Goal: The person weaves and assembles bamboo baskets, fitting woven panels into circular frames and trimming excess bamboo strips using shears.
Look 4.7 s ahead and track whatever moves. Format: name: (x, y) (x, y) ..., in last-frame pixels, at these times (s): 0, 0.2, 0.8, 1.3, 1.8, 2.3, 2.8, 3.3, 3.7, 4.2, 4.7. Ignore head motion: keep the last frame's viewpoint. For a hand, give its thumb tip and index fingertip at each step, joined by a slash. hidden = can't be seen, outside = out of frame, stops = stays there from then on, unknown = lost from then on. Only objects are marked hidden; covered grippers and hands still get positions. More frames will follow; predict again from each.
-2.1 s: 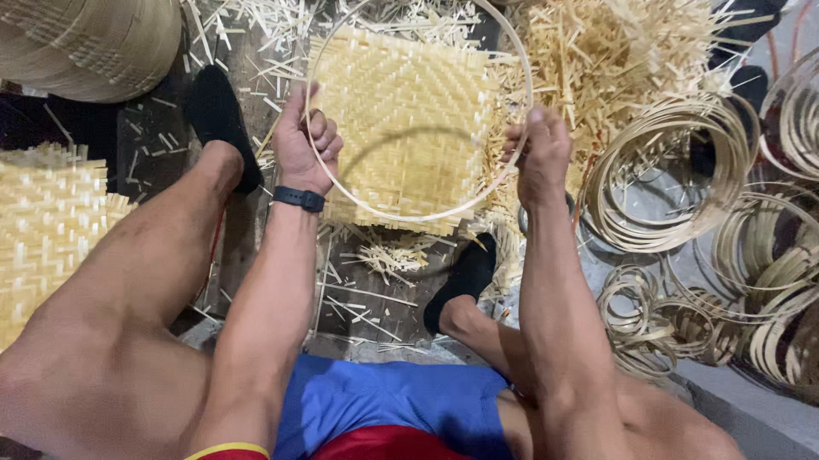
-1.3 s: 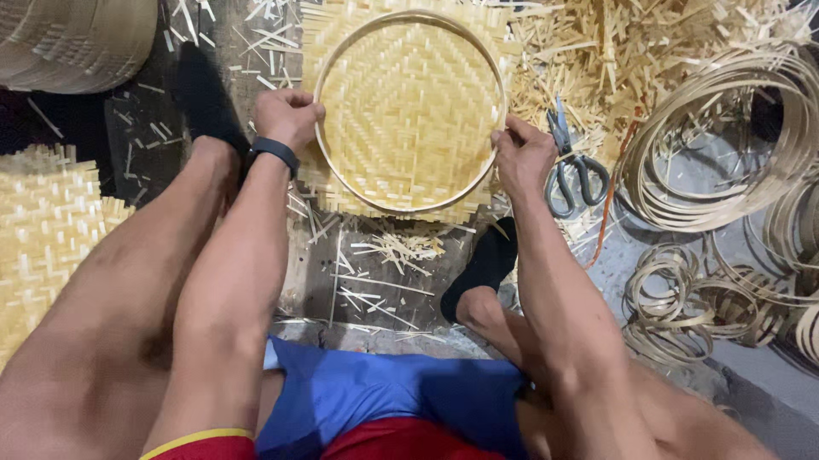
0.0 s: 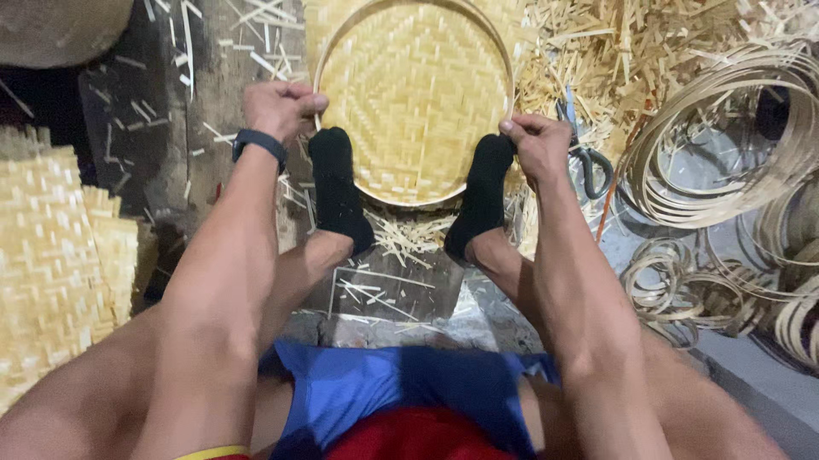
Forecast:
thin bamboo hoop: (413, 100) (410, 96) (407, 106) (415, 116) (404, 122) (396, 122) (404, 93) (386, 112) (410, 129) (389, 148) (396, 147)
woven bamboo panel: (413, 100) (413, 100) (410, 88) (418, 104) (406, 115) (397, 118) (404, 89) (386, 111) (410, 129) (389, 148) (396, 147)
round wooden mold: hidden hidden hidden hidden hidden hidden hidden hidden (410, 129) (391, 148) (397, 147)
metal shears: (577, 151) (577, 151) (577, 151) (577, 151) (577, 151) (577, 151) (577, 151) (577, 151) (577, 151) (548, 156) (546, 161)
left hand: (322, 100)/(314, 96) (315, 88)/(307, 84) (431, 0)/(429, 8) (434, 10)/(399, 35) (365, 9)/(346, 40) (297, 58)/(294, 64) (241, 68)/(252, 100) (253, 69)/(285, 68) (336, 109)/(332, 98) (351, 99)/(327, 81) (353, 94)/(320, 60)
right hand: (503, 124)/(505, 121) (481, 124)/(497, 105) (406, 120)/(413, 73) (487, 15)/(486, 28) (478, 35)/(471, 70) (511, 55)/(498, 61) (646, 118)/(643, 144) (509, 110)/(475, 106) (526, 122)/(497, 118) (529, 160)/(538, 156) (540, 193)/(559, 172)

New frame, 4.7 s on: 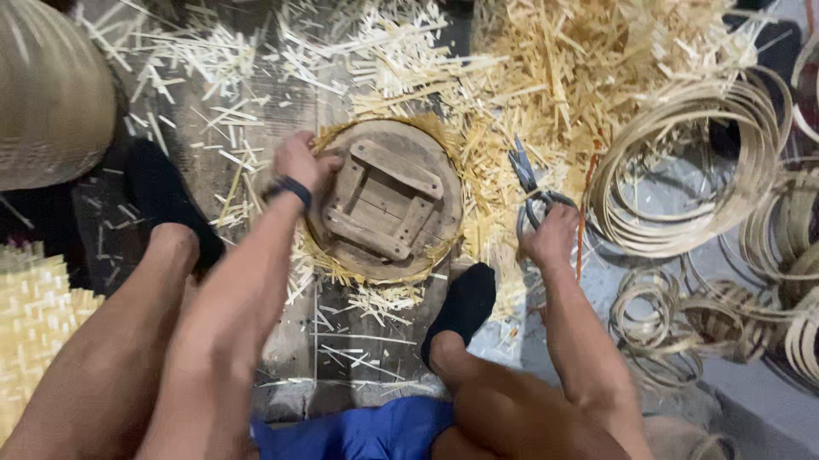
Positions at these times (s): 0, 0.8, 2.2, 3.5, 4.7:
metal shears: (535, 194) (479, 212) (481, 183) (471, 181) (479, 190)
left hand: (338, 160)/(307, 135) (427, 192)/(348, 160) (434, 232)/(406, 155) (421, 233)/(412, 177) (417, 253)/(397, 195)
right hand: (535, 225)/(550, 204) (476, 231)/(501, 217) (493, 204)/(511, 189) (475, 196)/(499, 190) (486, 202)/(508, 201)

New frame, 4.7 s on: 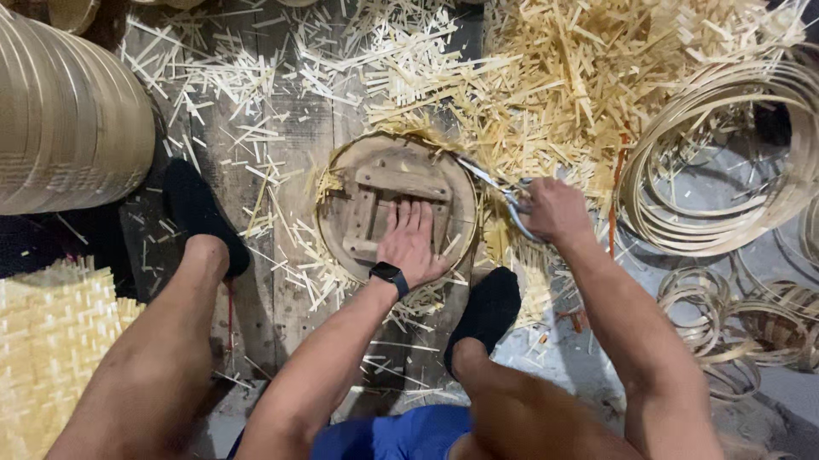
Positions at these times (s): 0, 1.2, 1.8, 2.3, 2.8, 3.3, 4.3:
thin bamboo hoop: (397, 215) (401, 219) (396, 220) (394, 225) (388, 227) (390, 233) (391, 241)
woven bamboo panel: (397, 215) (401, 219) (396, 220) (394, 225) (388, 227) (390, 233) (391, 241)
round wooden mold: (398, 215) (401, 219) (396, 220) (396, 225) (390, 227) (390, 233) (391, 241)
metal shears: (507, 192) (481, 168) (489, 176) (496, 185) (498, 184) (486, 187) (475, 194)
left hand: (443, 259)/(421, 203) (397, 292)/(427, 236) (442, 235)/(413, 177) (427, 265)/(430, 201) (412, 274)/(436, 225) (408, 285)/(437, 265) (411, 303)/(418, 296)
right hand: (513, 204)/(537, 202) (492, 185)/(508, 172) (499, 191)/(517, 187) (507, 201)/(524, 191) (510, 197)/(526, 197) (505, 199)/(519, 202) (496, 204)/(509, 202)

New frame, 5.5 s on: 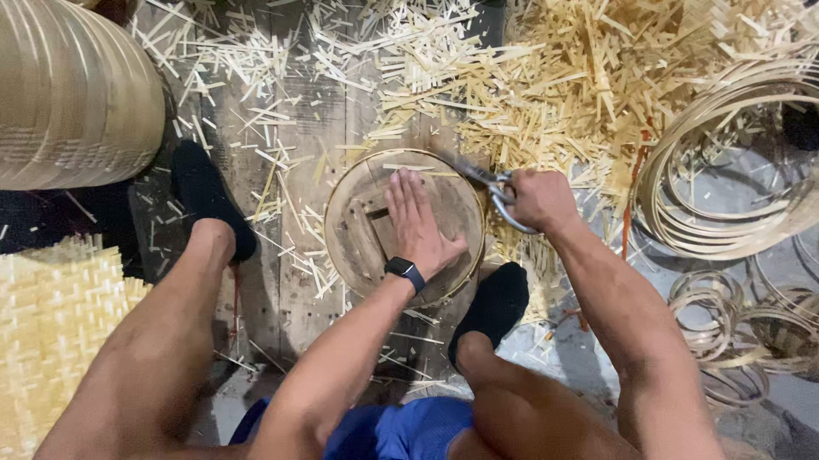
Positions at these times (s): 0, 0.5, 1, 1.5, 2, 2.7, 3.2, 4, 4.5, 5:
thin bamboo hoop: (404, 229) (415, 234) (410, 231) (421, 224) (437, 177) (433, 150) (353, 90) (417, 149) outside outside
woven bamboo panel: (404, 229) (415, 234) (410, 231) (421, 224) (437, 177) (426, 146) (353, 93) (417, 149) outside outside
round wooden mold: (404, 229) (424, 233) (421, 231) (418, 230) (428, 184) (456, 184) (499, 223) (412, 185) stops
metal shears: (491, 184) (587, 177) stops
left hand: (459, 231)/(409, 169) (467, 161)/(460, 160) (456, 159)/(448, 157) (354, 186)/(348, 183) (380, 230)/(378, 234) (404, 225)/(372, 167) (214, 67)/(246, 117) (475, 231)/(485, 203) outside outside
right hand: (502, 197)/(524, 195) (499, 226)/(505, 226) (494, 225)/(496, 227) (497, 242)/(498, 241) (505, 222)/(508, 225) (438, 182)/(436, 164) (546, 221)/(516, 199) (506, 257)/(507, 264) (520, 241)/(522, 247) (514, 236)/(515, 235)

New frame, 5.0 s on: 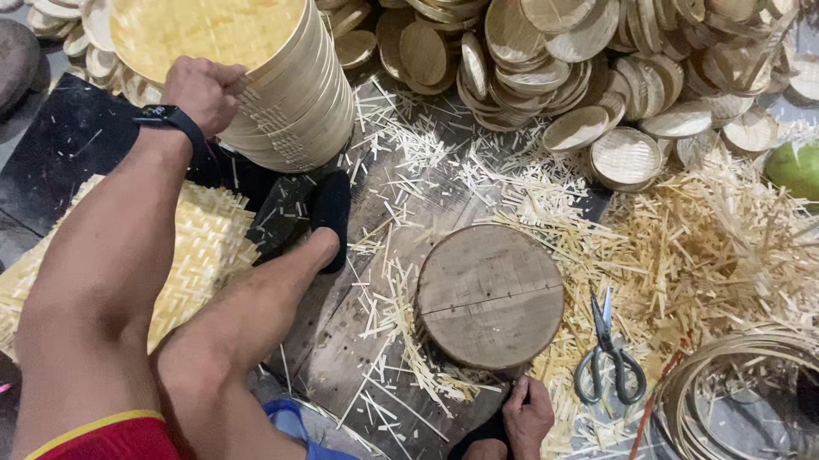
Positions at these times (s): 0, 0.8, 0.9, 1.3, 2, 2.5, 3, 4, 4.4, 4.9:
thin bamboo hoop: (207, 19) (242, 49) (242, 49) hidden hidden hidden hidden hidden hidden hidden
woven bamboo panel: (207, 22) (239, 50) (239, 50) hidden hidden hidden hidden hidden hidden hidden
woven bamboo panel: (166, 262) (115, 262) (114, 255) (331, 208) (498, 301) (501, 296) (498, 299) (456, 283) (457, 278) (503, 304)
thin bamboo hoop: hidden hidden hidden hidden hidden hidden hidden hidden (765, 418) outside
left hand: (234, 85)/(244, 72) (221, 275)/(199, 272) (203, 267)/(190, 268) (292, 309)/(306, 278) (429, 273)/(414, 260) (427, 278)/(422, 276) (428, 282)/(422, 276) (409, 267)/(391, 240) (418, 262)/(396, 223) (692, 338)/(689, 343)
right hand: (523, 380)/(522, 380) (527, 369)/(528, 369) (527, 368)/(529, 367) (541, 371)/(538, 371) (546, 361)/(552, 368) (479, 341)/(497, 307) (473, 339)/(492, 307) outside outside outside

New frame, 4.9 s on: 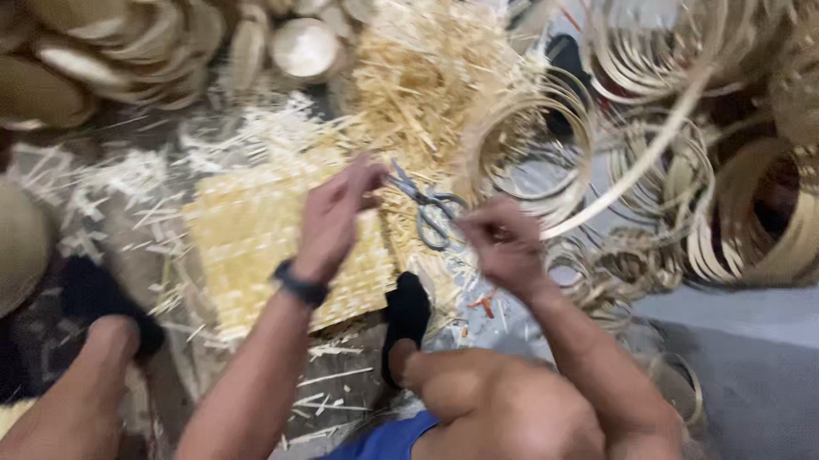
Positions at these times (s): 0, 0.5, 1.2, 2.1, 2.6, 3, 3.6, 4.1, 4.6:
thin bamboo hoop: (601, 121) (341, 268) (332, 251) (241, 168) (262, 261) (271, 241) (298, 250) (301, 247) (308, 247)
left hand: (363, 170)/(380, 170) (239, 240)/(263, 261) (196, 222)/(241, 234) (128, 279)/(152, 291) (111, 227)/(117, 255) (160, 248)/(159, 244) (224, 277)/(218, 265) (229, 271)/(218, 263) (238, 271)/(230, 268)
right hand: (462, 225)/(471, 223) (268, 229)/(313, 176) (328, 141)/(340, 144) (381, 158)/(357, 168) (358, 169)/(375, 211) (362, 209)/(366, 195) (368, 224)/(372, 213) (371, 227)/(376, 218) (376, 223)/(381, 219)

